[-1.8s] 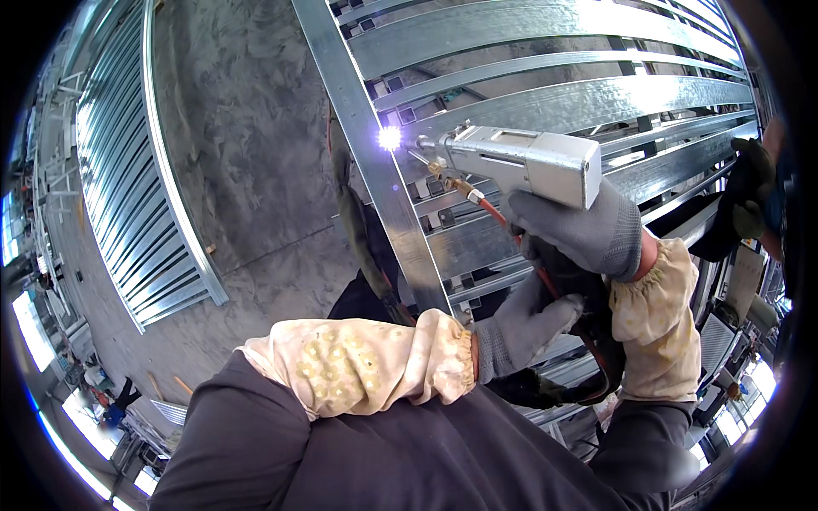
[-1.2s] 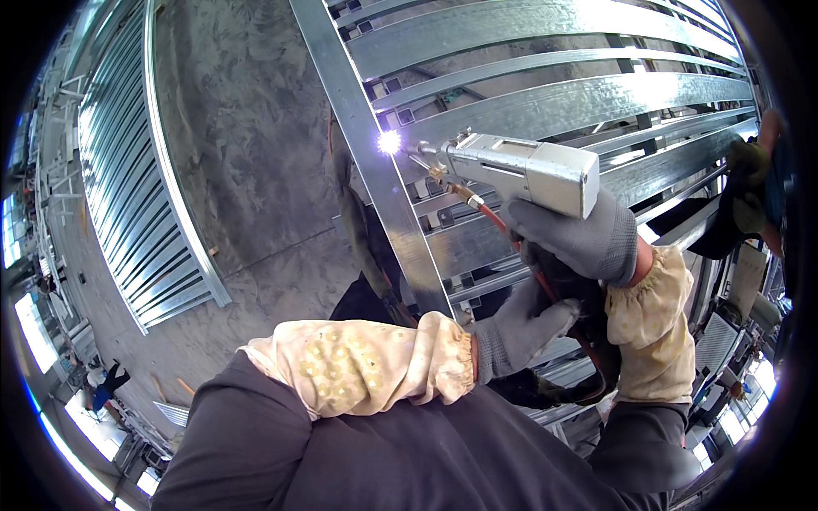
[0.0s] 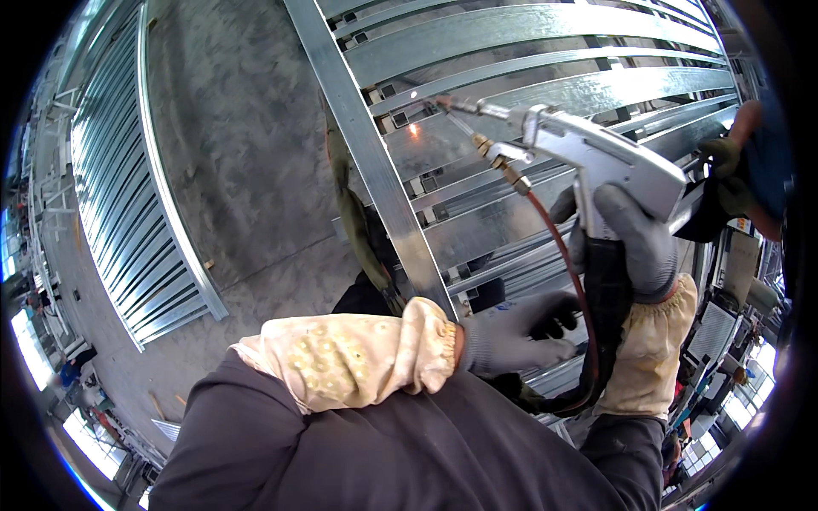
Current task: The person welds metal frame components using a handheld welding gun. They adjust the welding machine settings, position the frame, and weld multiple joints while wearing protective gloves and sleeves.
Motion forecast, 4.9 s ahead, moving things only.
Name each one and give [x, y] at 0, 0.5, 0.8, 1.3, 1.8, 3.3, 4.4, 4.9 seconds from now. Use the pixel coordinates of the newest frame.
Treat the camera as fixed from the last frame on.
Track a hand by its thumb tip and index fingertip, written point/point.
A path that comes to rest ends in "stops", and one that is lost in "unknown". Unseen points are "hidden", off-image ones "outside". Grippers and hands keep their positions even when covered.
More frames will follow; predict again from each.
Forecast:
silver handheld welding gun with cable: [594, 156] hidden hidden outside [381, 418] [344, 295] [340, 292] [343, 300]
left hand: [565, 349]/[577, 307] [407, 361]/[435, 334] [382, 325]/[402, 318] [305, 322]/[313, 312] [331, 347]/[356, 323] [326, 295]/[340, 277] [320, 301]/[341, 282] [304, 324]/[328, 298]

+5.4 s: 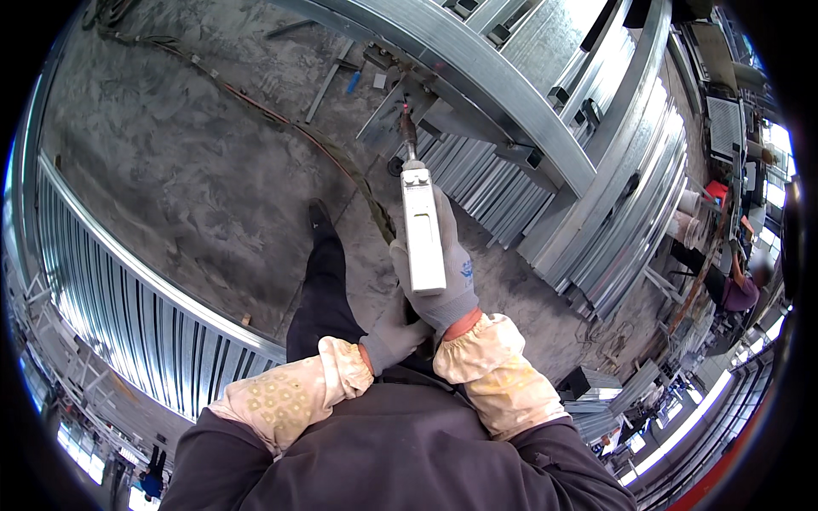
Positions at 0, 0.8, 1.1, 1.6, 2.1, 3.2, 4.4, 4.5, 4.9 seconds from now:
silver handheld welding gun with cable: [421, 227] [402, 225] [429, 233] [423, 243] [415, 248] [408, 231] [383, 256] [381, 257] [440, 205]
left hand: [437, 323]/[425, 281] [442, 322]/[436, 295] [456, 324]/[437, 287] [449, 331]/[430, 294] [440, 328]/[424, 291] [377, 319]/[365, 272] [380, 342]/[368, 296] [382, 345]/[369, 296] [409, 345]/[403, 311]
right hand: [403, 249]/[437, 188] [391, 261]/[431, 178] [411, 256]/[437, 192] [402, 266]/[432, 203] [393, 267]/[419, 209] [369, 244]/[406, 213] [350, 273]/[392, 224] [352, 282]/[377, 222] [461, 224]/[408, 217]

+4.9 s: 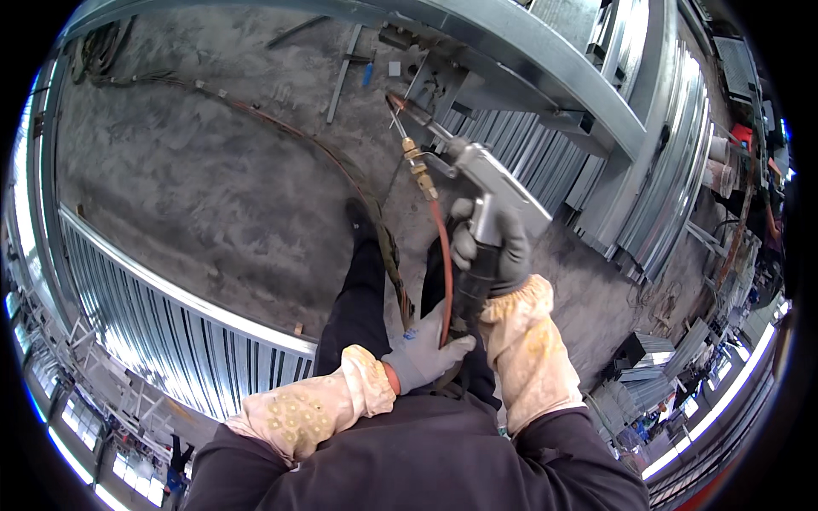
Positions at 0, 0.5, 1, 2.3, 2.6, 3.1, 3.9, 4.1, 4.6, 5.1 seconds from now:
silver handheld welding gun with cable: [492, 185] [489, 195] [454, 250] [645, 475] [670, 495] [673, 490] [673, 498] [676, 491] [657, 384] [494, 263]
left hand: [476, 338]/[465, 302] [482, 332]/[471, 306] [462, 338]/[451, 298] outside/[614, 458] unknown
right hand: [518, 202]/[459, 202] [499, 205]/[455, 214] [428, 272]/[458, 213] [607, 476]/[604, 403] [647, 489]/[635, 433] [643, 464]/[639, 405] [663, 449]/[659, 376] [661, 461]/[654, 396] [616, 404]/[604, 359] [463, 292]/[498, 238]

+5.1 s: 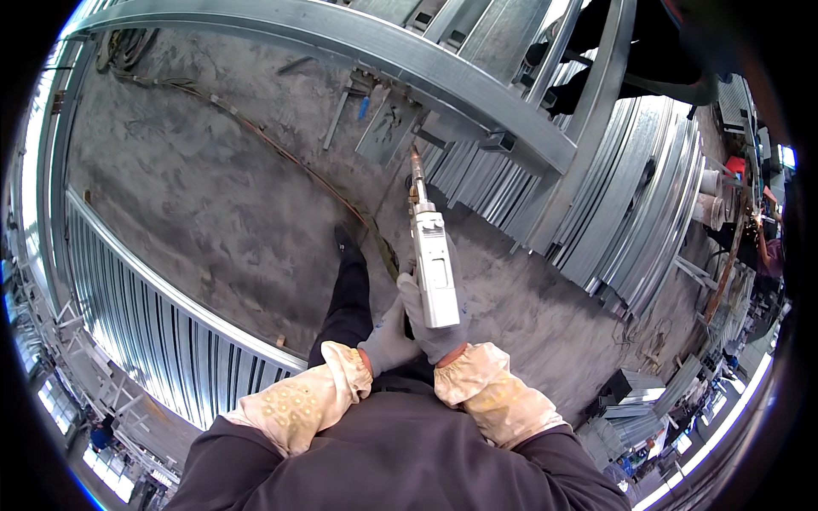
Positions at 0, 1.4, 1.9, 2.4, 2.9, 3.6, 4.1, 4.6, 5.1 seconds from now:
silver handheld welding gun with cable: [432, 262] [309, 285] [252, 419] [249, 448] [242, 453] [243, 465] [241, 452] [225, 398] [170, 350]
left hand: [434, 336]/[426, 291] [362, 358]/[349, 296] [318, 427]/[323, 368] [318, 427]/[324, 376] [318, 434]/[325, 376] [318, 445]/[321, 383] [318, 439]/[323, 378] [285, 431]/[273, 362] [233, 388]/[236, 346]
right hand: [405, 284]/[436, 240] [379, 317]/[371, 238] [320, 289]/[222, 239] [301, 441]/[271, 452] [397, 437]/[203, 420] [308, 429]/[254, 414] [365, 415]/[193, 230] [203, 302]/[163, 270] [60, 267]/[44, 238]

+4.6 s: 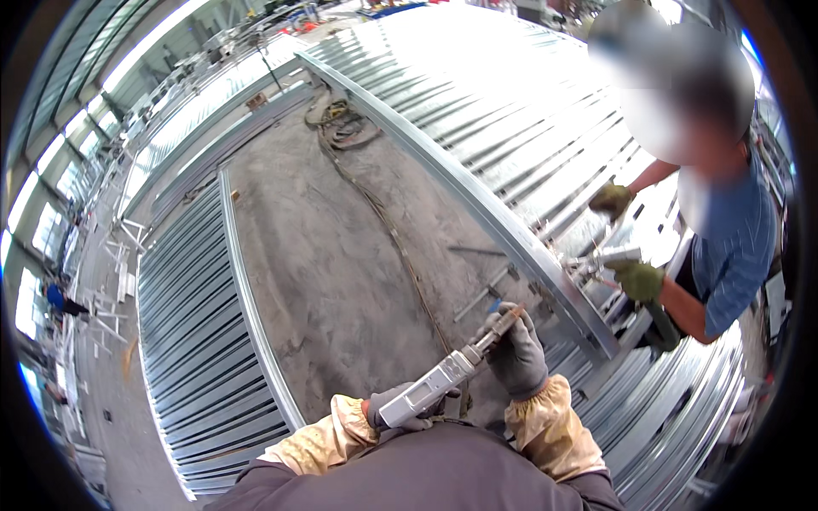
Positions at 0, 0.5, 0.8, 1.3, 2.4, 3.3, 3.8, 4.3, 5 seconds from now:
silver handheld welding gun with cable: [435, 383] [432, 342] [422, 323] [251, 187] [176, 133] [202, 64] [224, 39] [239, 30] [254, 22]
left hand: [432, 429]/[456, 387] [416, 390]/[440, 369] [409, 373]/[422, 335] [281, 218]/[287, 194] [194, 129]/[196, 131] [214, 66]/[215, 66] [228, 48]/[233, 43] [241, 38]/[246, 35] [254, 30]/[261, 26]
right hand: [519, 321]/[499, 307] [522, 279]/[499, 262] [499, 260]/[471, 245] [376, 310]/[381, 268] [301, 144]/[304, 142] [277, 95]/[281, 91] [271, 83]/[277, 81] [275, 74]/[280, 73] [281, 62]/[287, 62]

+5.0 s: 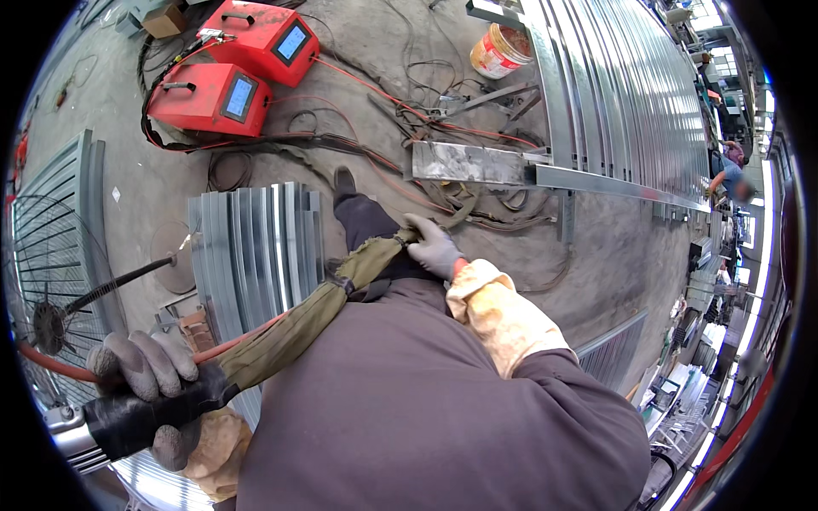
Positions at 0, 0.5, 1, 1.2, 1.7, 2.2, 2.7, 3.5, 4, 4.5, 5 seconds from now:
silver handheld welding gun with cable: [70, 437] hidden hidden [90, 29] [163, 21] outside outside outside outside outside outside
red-handled cutting pliers: hidden hidden [174, 66] [174, 66] [174, 66] [174, 66] [174, 66] [174, 66] [180, 73] [179, 62] [182, 22]
left hand: [179, 441]/[103, 333] [146, 109]/[145, 59] [145, 18]/[140, 21] [145, 20]/[143, 19] [180, 23]/[181, 21] [204, 13]/[202, 11] [159, 80]/[159, 81] [183, 83]/[181, 79] [177, 88]/[179, 85] [177, 75]/[176, 75] [173, 45]/[180, 41]
right hand: [412, 241]/[410, 214] [452, 155]/[431, 157] [425, 137]/[414, 143] [418, 138]/[410, 143] [367, 122]/[375, 124] [203, 35]/[209, 31] [238, 15]/[247, 14] [254, 17]/[262, 11] [259, 19]/[267, 12] [248, 22]/[258, 16] [224, 23]/[237, 22]

